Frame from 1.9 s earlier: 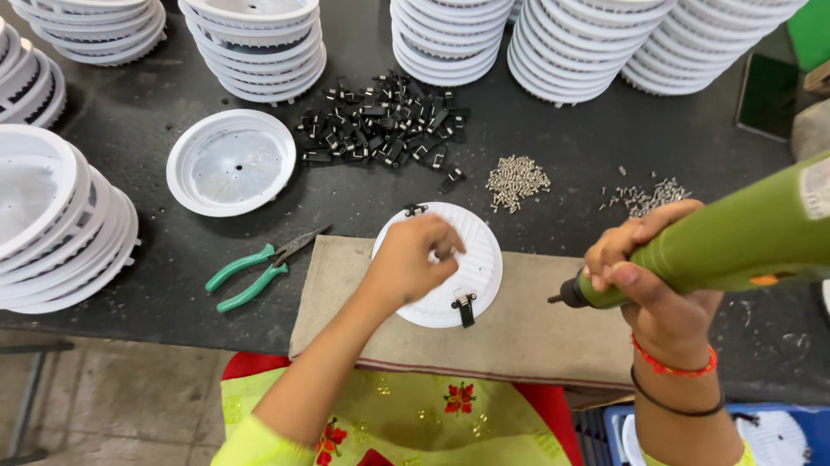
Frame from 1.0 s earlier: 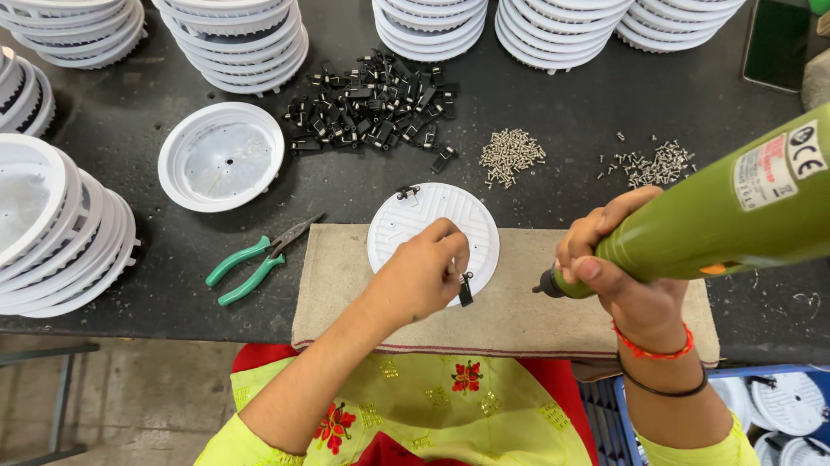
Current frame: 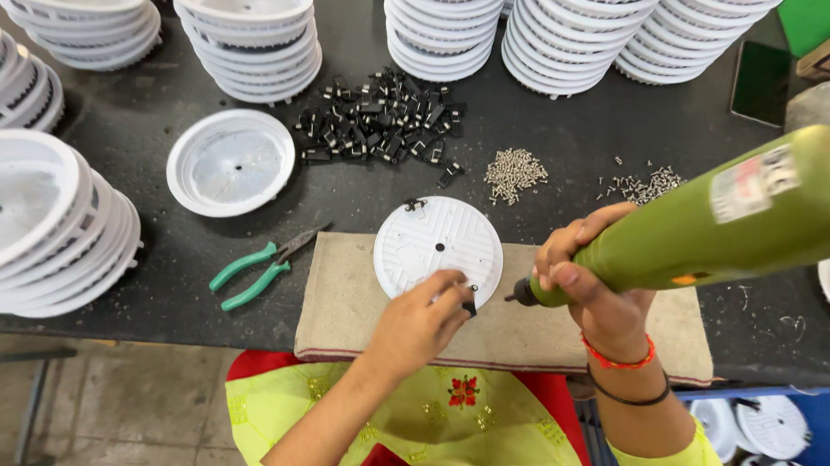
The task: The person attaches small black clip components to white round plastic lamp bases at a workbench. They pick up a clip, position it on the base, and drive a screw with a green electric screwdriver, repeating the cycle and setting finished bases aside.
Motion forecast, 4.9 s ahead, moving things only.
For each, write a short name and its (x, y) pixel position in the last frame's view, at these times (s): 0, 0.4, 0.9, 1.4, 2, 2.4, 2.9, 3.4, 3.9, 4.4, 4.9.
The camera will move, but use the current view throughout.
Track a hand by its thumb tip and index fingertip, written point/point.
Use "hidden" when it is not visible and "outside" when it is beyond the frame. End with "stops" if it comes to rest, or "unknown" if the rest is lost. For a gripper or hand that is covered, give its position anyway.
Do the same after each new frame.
green electric screwdriver: (687, 233) (567, 241) (532, 230) (475, 219) (483, 215) (718, 171) (766, 143) (700, 3) stops
white round lamp base: (438, 254) (435, 251) (432, 248) (425, 241) (418, 249) (447, 319) (455, 323) (483, 349) outside outside outside
left hand: (465, 312)/(462, 283) (485, 308)/(445, 244) (483, 306)/(445, 242) (477, 305)/(446, 240) (477, 304)/(450, 251) (465, 382)/(479, 352) (471, 386)/(480, 369) (401, 337)/(401, 304) (451, 315)/(444, 291) (462, 323)/(453, 304) (474, 324)/(464, 302)
right hand: (562, 267)/(590, 237) (532, 257)/(555, 233) (513, 258)/(535, 234) (488, 264)/(510, 235) (478, 260)/(496, 227) (589, 221)/(613, 193) (596, 210)/(619, 175) (566, 328)/(545, 292) outside outside unknown

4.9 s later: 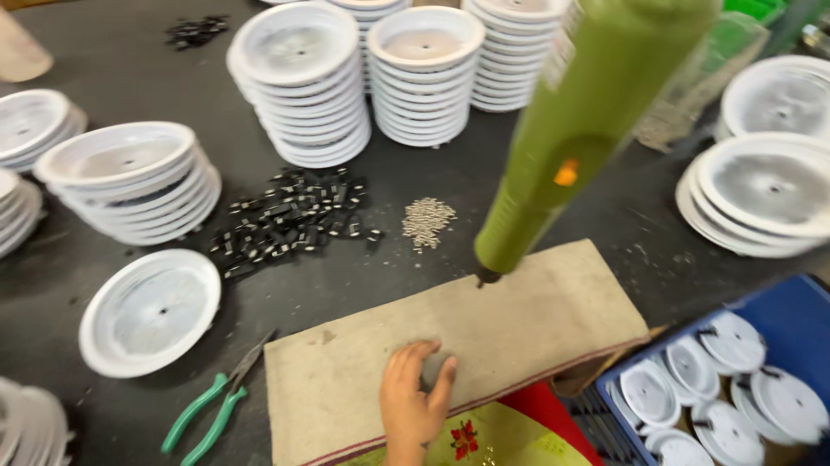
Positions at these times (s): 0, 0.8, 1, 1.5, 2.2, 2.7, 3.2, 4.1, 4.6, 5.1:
green electric screwdriver: (577, 123) (577, 123) (577, 123) (577, 123) (590, 171) (545, 222) (541, 252) (518, 258) (571, 172) (476, 70)
white round lamp base: (150, 312) (168, 297) (160, 290) (397, 323) (409, 304) (412, 312) stops
left hand: (450, 363)/(435, 347) (237, 307)/(205, 294) (204, 298)/(190, 290) (331, 297)/(345, 291) (391, 301)/(361, 279) (396, 308)/(378, 288) (398, 308)/(378, 288) (395, 308)/(375, 289) (393, 309)/(377, 293) (391, 231)/(386, 218)

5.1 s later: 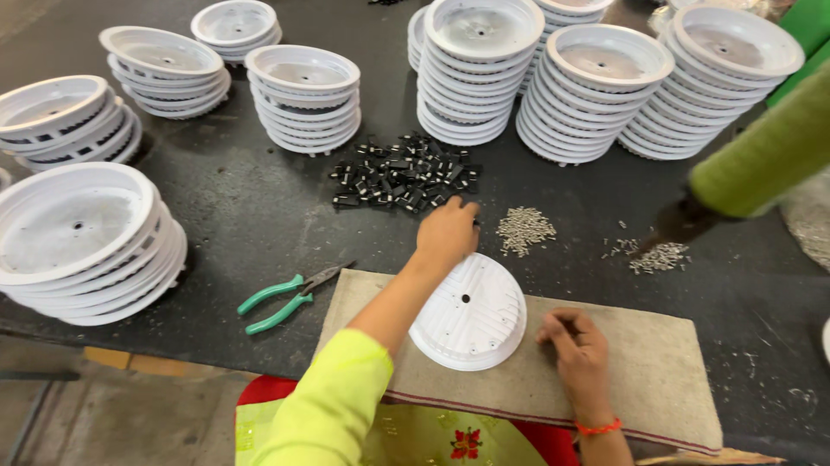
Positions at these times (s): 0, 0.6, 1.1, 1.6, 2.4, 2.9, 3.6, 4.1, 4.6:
small black spring clip: (454, 218) (439, 212) (475, 366) (475, 365) (471, 373) (486, 393) (496, 367) (488, 362) (485, 355)
left hand: (475, 226)/(476, 212) (444, 219)/(445, 198) (467, 373)/(466, 354) (460, 373)/(461, 367) (457, 379)/(454, 381) (473, 379)/(477, 393) (491, 357)/(470, 345) (483, 357)/(483, 324) (481, 352)/(493, 334)
right hand: (552, 320)/(547, 320) (548, 322)/(541, 319) (488, 374)/(483, 364) (498, 378)/(488, 360) (488, 377)/(482, 373) (500, 397)/(496, 411) (482, 381)/(506, 388) (481, 380)/(502, 376) (485, 385)/(477, 350)

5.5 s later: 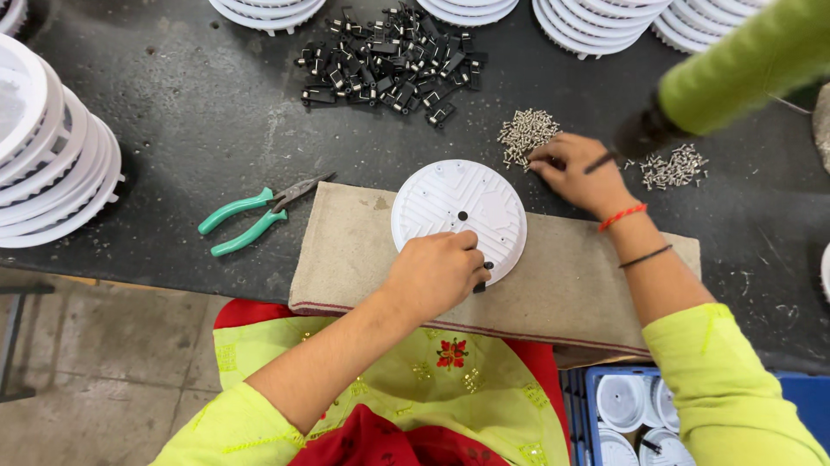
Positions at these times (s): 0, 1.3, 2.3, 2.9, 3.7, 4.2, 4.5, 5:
green electric screwdriver: (746, 67) (746, 67) (682, 246) (658, 251) (608, 206) (732, 170) (689, 48) (689, 48)
small black spring clip: (482, 277) (482, 267) (482, 263) (482, 257) (483, 271) (484, 280) stops
left hand: (485, 275)/(467, 274) (493, 268)/(478, 267) (495, 272)/(479, 268) (494, 272)/(480, 266) (487, 270)/(479, 267) (487, 280)/(476, 234) (484, 295)/(453, 220) (492, 300)/(456, 226)
right hand: (532, 163)/(532, 154) (625, 189)/(633, 164) (656, 243)/(666, 215) (654, 253)/(668, 219) (600, 228)/(622, 198) (741, 225)/(661, 186) (543, 162)/(544, 158) (521, 167)/(525, 160)

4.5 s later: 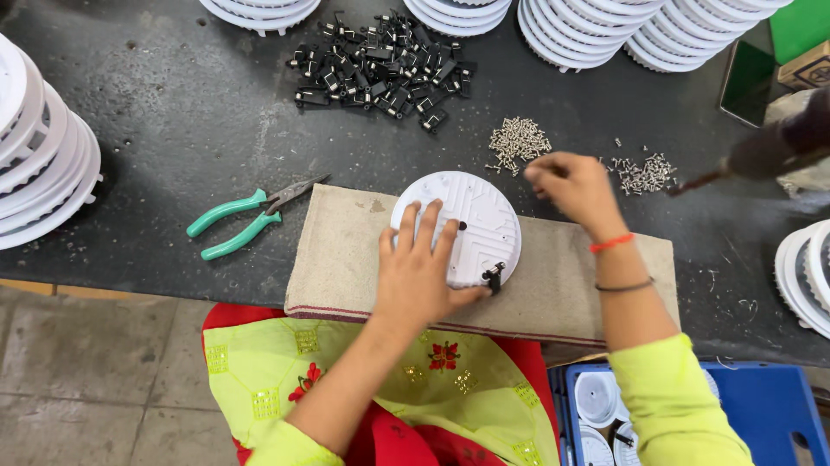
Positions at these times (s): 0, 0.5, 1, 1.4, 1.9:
right hand: (534, 167)/(534, 164) (511, 172)/(514, 165) (511, 275)/(505, 264) (506, 285)/(497, 278) (502, 279)/(496, 276)

